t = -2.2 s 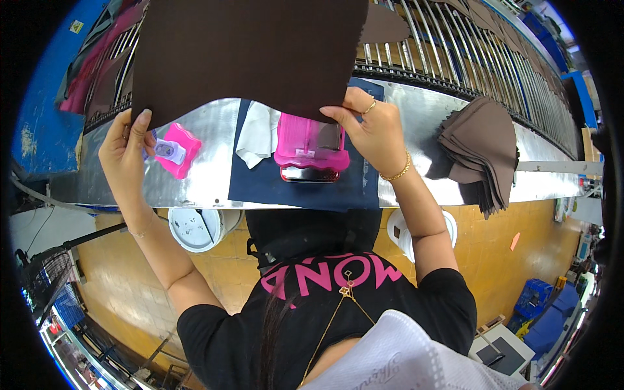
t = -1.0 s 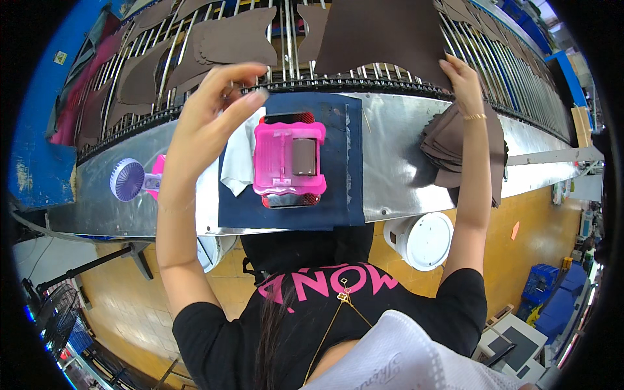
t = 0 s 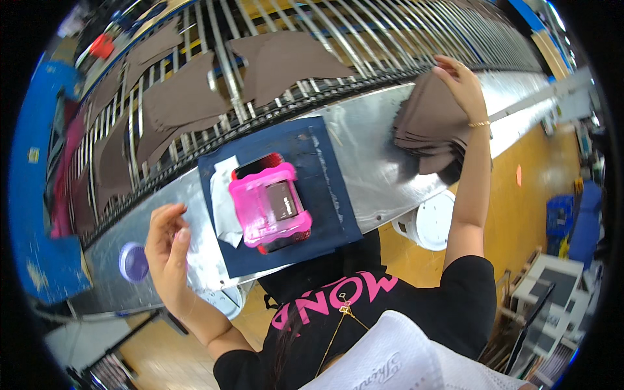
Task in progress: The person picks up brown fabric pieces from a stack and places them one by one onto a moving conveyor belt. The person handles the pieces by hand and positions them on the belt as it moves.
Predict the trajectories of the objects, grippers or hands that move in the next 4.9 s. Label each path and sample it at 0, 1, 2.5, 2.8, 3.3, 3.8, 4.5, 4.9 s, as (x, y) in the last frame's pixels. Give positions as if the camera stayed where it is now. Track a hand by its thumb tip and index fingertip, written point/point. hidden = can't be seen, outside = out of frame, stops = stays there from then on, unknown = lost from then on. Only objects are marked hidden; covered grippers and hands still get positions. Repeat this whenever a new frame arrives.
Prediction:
brown fabric piece: (437, 109) (450, 69) (379, 176) (427, 141) (275, 49) (252, 34) (242, 62) (242, 62)
left hand: (186, 230)/(181, 209) (216, 199)/(210, 173) (267, 196)/(260, 185) (305, 131)/(305, 125) outside (111, 181)/(90, 164) (177, 209)/(163, 191) (182, 208)/(206, 220)
right hand: (436, 68)/(436, 56) (498, 108)/(499, 102) (404, 186)/(402, 181) (447, 162)/(445, 167) (321, 45)/(331, 57) (273, 49)/(279, 46) (381, 68)/(378, 70) (471, 132)/(483, 134)

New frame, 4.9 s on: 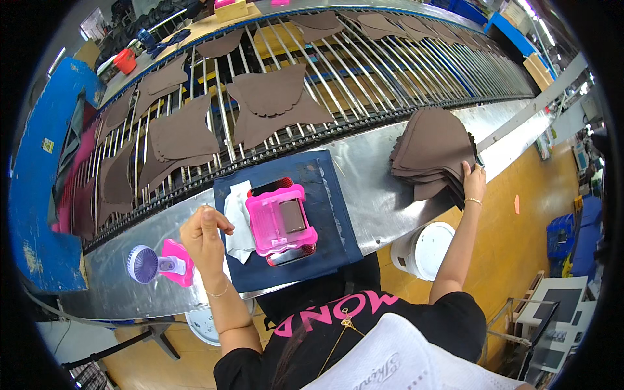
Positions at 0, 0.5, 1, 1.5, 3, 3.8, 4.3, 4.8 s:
brown fabric piece: (436, 141) (445, 130) (268, 98) (194, 167) (420, 148) (326, 81) (274, 91) (247, 137)
left hand: (206, 208)/(224, 227) (216, 206)/(224, 217) (195, 171)/(203, 169) (142, 246)/(141, 239) (260, 139)/(255, 123) (275, 39)/(278, 35) (247, 111)/(244, 103) (252, 120)/(237, 111)
right hand: (465, 162)/(476, 164) (485, 148)/(487, 143) (351, 135)/(355, 122) (273, 208)/(275, 193) (418, 157)/(424, 164) (482, 104)/(484, 95) (469, 150)/(468, 150) (469, 165)/(479, 165)

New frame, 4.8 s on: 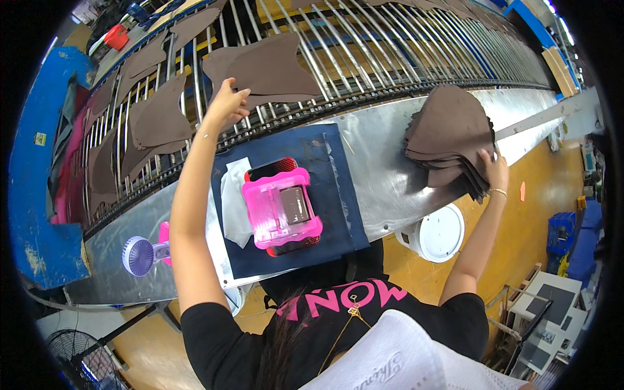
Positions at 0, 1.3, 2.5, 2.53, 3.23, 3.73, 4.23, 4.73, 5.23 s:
brown fabric piece: (451, 125) (344, 97) (391, 186) (398, 187) (361, 26) (331, 48) (325, 55) stops
brown fabric piece: hidden hidden (448, 124) (448, 124) (448, 124) (448, 124) (448, 124) (454, 124) (297, 91)
left hand: (249, 90)/(232, 81) (201, 143)/(212, 136) (278, 204)/(274, 196) (285, 203)/(281, 194) (211, 191)/(200, 168) (194, 210)/(183, 191) (216, 196)/(209, 183) (231, 198)/(226, 196) (189, 151)/(195, 146)
right hand: (484, 150)/(494, 151) (434, 129)/(438, 107) (410, 202)/(410, 195) (419, 202)/(419, 194) (355, 63)/(357, 47) (337, 65)/(331, 67) (483, 145)/(495, 145) (490, 151)/(494, 150) (387, 141)/(387, 142)

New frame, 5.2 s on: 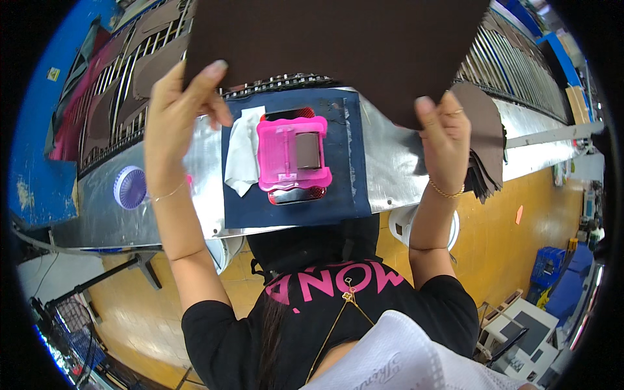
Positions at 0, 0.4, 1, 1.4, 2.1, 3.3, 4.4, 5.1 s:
brown fabric piece: (336, 41) (232, 69) (365, 143) (450, 86) (367, 29) (360, 37) stops
left hand: (220, 66)/(225, 69) (125, 140)/(124, 133) (249, 143)/(248, 136) (340, 133)/(336, 125) (188, 160)/(180, 145) (221, 146)/(213, 125) (220, 153)/(211, 131) (234, 148)/(228, 124)
right hand: (414, 102)/(413, 105) (300, 132)/(315, 129) (396, 165)/(392, 160) (496, 141)/(493, 126) (411, 45)/(409, 39) (489, 159)/(496, 168) (490, 159)/(497, 164) (508, 146)/(515, 145)

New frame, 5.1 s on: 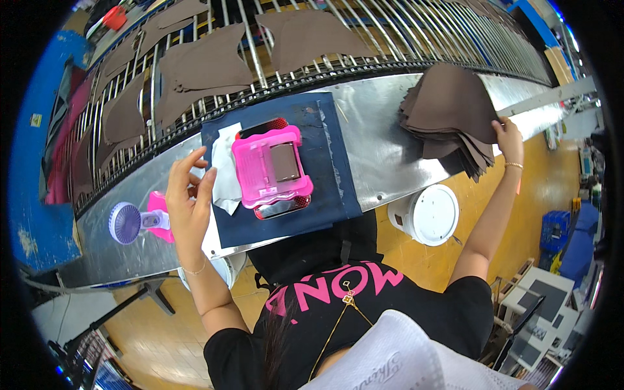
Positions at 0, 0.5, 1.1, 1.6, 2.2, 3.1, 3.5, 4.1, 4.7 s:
brown fabric piece: (451, 99) (326, 32) (207, 100) (288, 97) (430, 133) (299, 18) (286, 11) (275, 31) (275, 31)
brown fabric piece: hidden (440, 83) (440, 83) (440, 83) (440, 83) (440, 83) (440, 83) (440, 83) (452, 101)
left hand: (213, 171)/(203, 149) (204, 95)/(198, 66) (108, 184)/(107, 174) (191, 162)/(191, 160) (315, 130)/(309, 118) outside (187, 44)/(171, 8) (215, 173)/(208, 158) (214, 174)/(210, 162)
right hand: (493, 120)/(500, 117) (467, 28)/(464, 15) (269, 153)/(294, 140) (345, 156)/(352, 151) (454, 163)/(461, 169) (341, 36)/(338, 38) (311, 29)/(308, 27) (398, 59)/(396, 61) (473, 130)/(485, 133)

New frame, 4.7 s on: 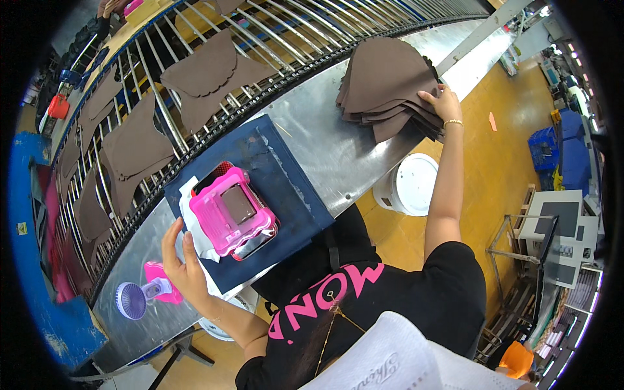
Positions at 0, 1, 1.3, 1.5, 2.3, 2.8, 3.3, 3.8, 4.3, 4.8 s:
brown fabric piece: (388, 73) (124, 236) (128, 225) (154, 202) (390, 71) (252, 59) (201, 70) (199, 79) stops
brown fabric piece: hidden (391, 72) (391, 72) (391, 72) (391, 72) (391, 72) (391, 72) (391, 72) (403, 72) (332, 45)
left hand: (186, 235)/(179, 224) (113, 268)/(112, 262) (115, 282)/(110, 278) (132, 264)/(126, 258) (314, 164)/(294, 128) (195, 79)/(193, 71) (183, 97)/(179, 92) (168, 110)/(164, 110) (144, 173)/(139, 160) (169, 158)/(161, 133)
right hand: (422, 91)/(436, 89) (230, 178)/(228, 154) (225, 194)/(222, 179) (251, 178)/(251, 169) (468, 92)/(470, 99) (439, 61)/(433, 52) (433, 96)/(430, 90) (425, 91)/(439, 85) (434, 90)/(448, 89) (426, 61)/(414, 52)

